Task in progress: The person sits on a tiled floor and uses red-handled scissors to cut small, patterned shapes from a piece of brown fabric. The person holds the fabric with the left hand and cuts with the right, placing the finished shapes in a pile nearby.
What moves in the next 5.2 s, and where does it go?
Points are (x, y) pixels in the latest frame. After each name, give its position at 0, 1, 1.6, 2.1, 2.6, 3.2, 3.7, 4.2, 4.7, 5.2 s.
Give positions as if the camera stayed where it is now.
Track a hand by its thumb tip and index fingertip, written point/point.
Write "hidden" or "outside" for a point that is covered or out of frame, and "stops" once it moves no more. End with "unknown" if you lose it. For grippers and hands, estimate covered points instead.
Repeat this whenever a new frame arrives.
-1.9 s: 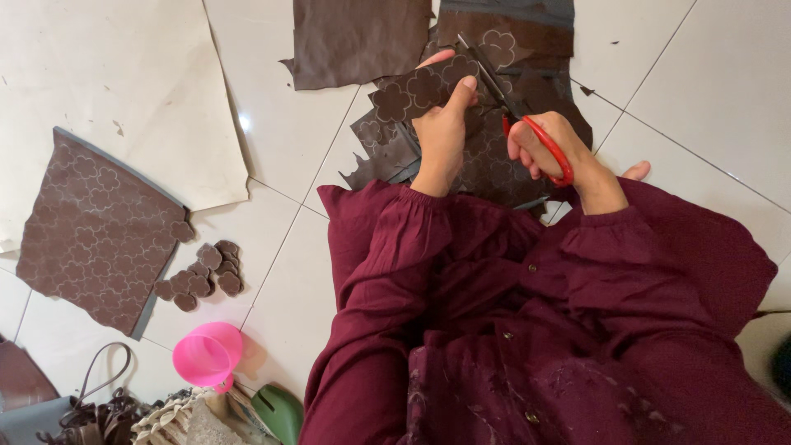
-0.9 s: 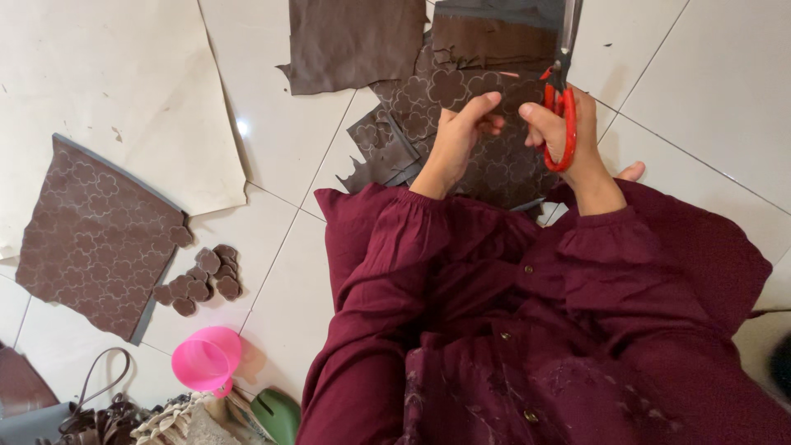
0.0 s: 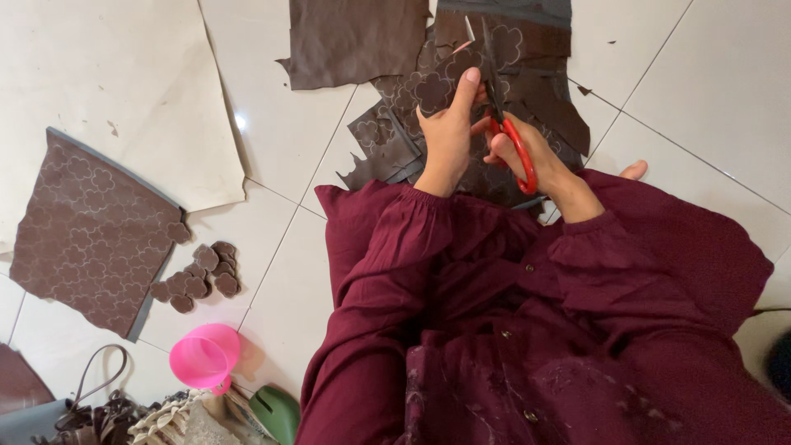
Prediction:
red-handled scissors: (501, 117) (503, 121) (502, 120) (503, 120) (505, 118) (504, 118) (510, 112) (522, 99) (557, 81) (512, 105)
brown flower-patterned fabric piece: (450, 77) (444, 78) (442, 80) (441, 78) (439, 79) (436, 78) (446, 79) (458, 81) (488, 85) (460, 51)
left hand: (471, 75)/(472, 72) (464, 72)/(455, 51) (461, 71)/(452, 51) (463, 70)/(454, 50) (460, 71)/(450, 49) (460, 70)/(449, 48) (472, 77)/(462, 55) (481, 83)/(477, 59) (486, 84)/(490, 91) (461, 70)/(455, 48)
right hand: (498, 140)/(476, 132) (513, 139)/(476, 145) (514, 136)/(500, 155) (516, 137)/(506, 158) (517, 131)/(512, 160) (526, 124)/(500, 163) (532, 119)/(502, 162) (525, 103)/(505, 140) (527, 92)/(528, 96) (508, 111)/(484, 122)

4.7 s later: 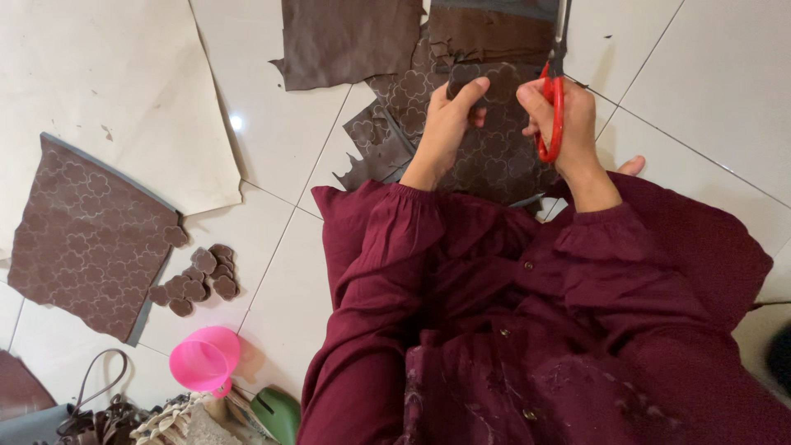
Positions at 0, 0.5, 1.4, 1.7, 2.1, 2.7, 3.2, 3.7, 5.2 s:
red-handled scissors: (554, 77) (508, 102) (500, 112) (502, 113) (503, 112) (507, 111) (511, 109) (513, 110) (519, 98)
brown flower-patterned fabric piece: (484, 82) (455, 48) (457, 56) (458, 54) (458, 55) (457, 54) (457, 54) (455, 55) (447, 59)
small brown patterned fabric cutting: hidden hidden (492, 30) (494, 29) (493, 29) (496, 29) (497, 30) (496, 33) (485, 87)
left hand: (482, 81)/(486, 87) (456, 67)/(450, 45) (465, 66)/(456, 48) (467, 66)/(455, 37) (467, 65)/(454, 37) (467, 64)/(456, 36) (465, 64)/(457, 37) (460, 65)/(458, 47) (441, 60)/(446, 48)
right hand: (523, 88)/(525, 92) (505, 108)/(481, 119) (492, 125)/(480, 137) (501, 121)/(485, 142) (512, 130)/(494, 146) (511, 127)/(505, 147) (516, 125)/(510, 148) (517, 122)/(516, 150) (516, 105)/(493, 125)

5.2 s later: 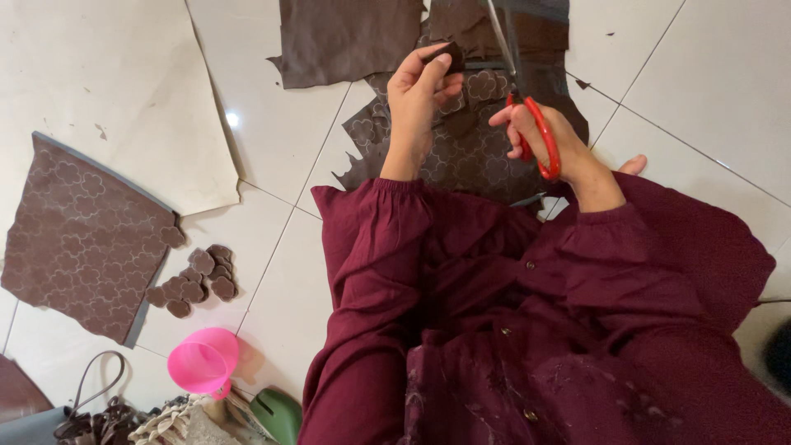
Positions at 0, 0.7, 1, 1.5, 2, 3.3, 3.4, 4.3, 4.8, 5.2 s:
red-handled scissors: (520, 96) (504, 108) stops
brown flower-patterned fabric piece: (447, 57) (469, 64) (468, 64) (466, 66) (466, 67) (468, 72) stops
left hand: (442, 57)/(447, 46) (462, 64)/(460, 57) (471, 67)/(465, 57) (475, 69)/(468, 57) (476, 72)/(469, 59) (476, 72)/(470, 66) (474, 70)/(468, 65) (475, 75)/(471, 53) (482, 75)/(473, 63) (478, 76)/(473, 64)
right hand: (518, 104)/(494, 123) (500, 123)/(485, 131) (499, 118)/(485, 137) (514, 125)/(492, 145) (532, 128)/(486, 150) (521, 125)/(507, 153) (515, 122)/(506, 146) (498, 117)/(486, 123) (507, 121)/(488, 138) (512, 124)/(503, 147)

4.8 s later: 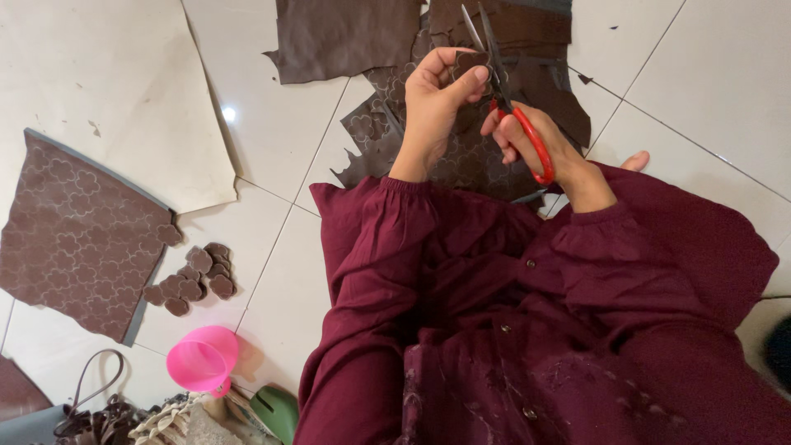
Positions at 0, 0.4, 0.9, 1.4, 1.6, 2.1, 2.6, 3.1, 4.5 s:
brown flower-patterned fabric piece: (471, 67) (471, 68) (456, 60) (462, 62) stops
left hand: (482, 69)/(474, 57) (478, 71)/(473, 57) (464, 64)/(463, 52) (473, 65)/(470, 56) (472, 64)/(470, 55) (473, 71)/(472, 61) (473, 64)/(471, 66) (475, 64)/(471, 67) (469, 71)/(472, 66)
right hand: (508, 117)/(489, 133) (514, 120)/(504, 142) (512, 105)/(493, 122) (506, 115)/(494, 141) (503, 108)/(503, 146) (501, 118)/(488, 126) (507, 113)/(489, 129) (510, 110)/(492, 139) (508, 116)/(494, 132)

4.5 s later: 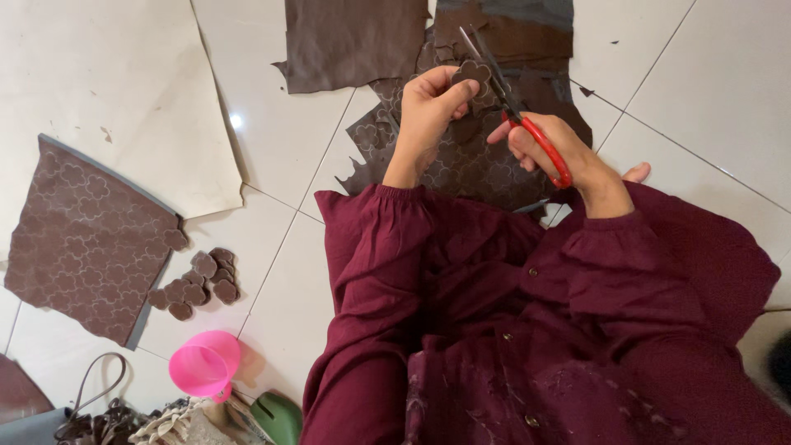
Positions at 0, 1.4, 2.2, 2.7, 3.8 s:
red-handled scissors: (514, 115) (519, 119) (520, 123) (534, 104) (527, 87)
brown flower-patterned fabric piece: (471, 77) (470, 81) (463, 85) (471, 71) (510, 112)
left hand: (473, 83)/(476, 78) (478, 77)/(478, 77) (474, 83)/(473, 86) (463, 76)/(469, 59) (502, 109)/(502, 111)
right hand: (511, 127)/(497, 143) (523, 125)/(510, 156) (518, 137)/(524, 163) (530, 107)/(509, 135) (507, 118)/(524, 106)

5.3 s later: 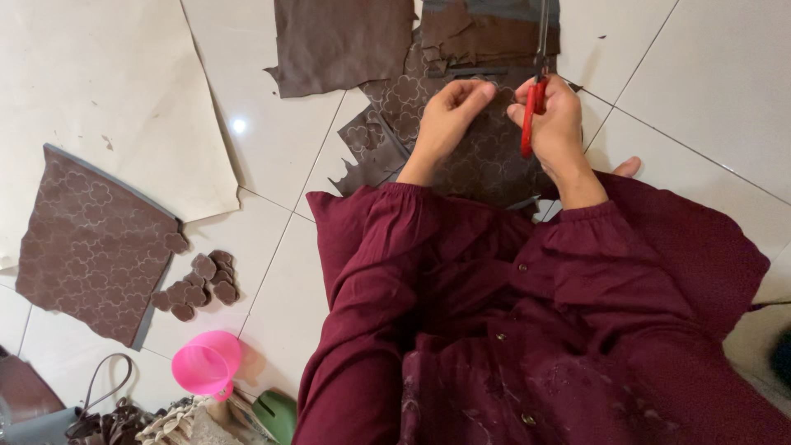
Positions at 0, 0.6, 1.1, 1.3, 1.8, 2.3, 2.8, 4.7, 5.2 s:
red-handled scissors: (538, 82) (597, 57) (720, 117) (720, 95) (695, 101) (675, 87) (626, 81) (498, 157) (498, 157)
brown flower-patterned fabric piece: (486, 89) (471, 96) (431, 105) (323, 112) (210, 257) (205, 273) stops
small brown patterned fabric cutting: (479, 91) (479, 91) (479, 91) (479, 91) (479, 91) (479, 91) (463, 90) (337, 282) outside
left hand: (485, 91)/(484, 89) (465, 101)/(468, 76) (429, 93)/(421, 69) (327, 98)/(312, 75) (195, 247)/(162, 286) (453, 78)/(432, 43) (440, 85)/(442, 75) (267, 68)/(312, 52) outside
right hand: (509, 109)/(522, 94) (564, 76)/(562, 69) (707, 95)/(708, 93) (698, 75)/(698, 72) (680, 74)/(686, 83) (646, 84)/(650, 89) (589, 107)/(591, 96) (492, 169)/(484, 139) (569, 59)/(586, 30)

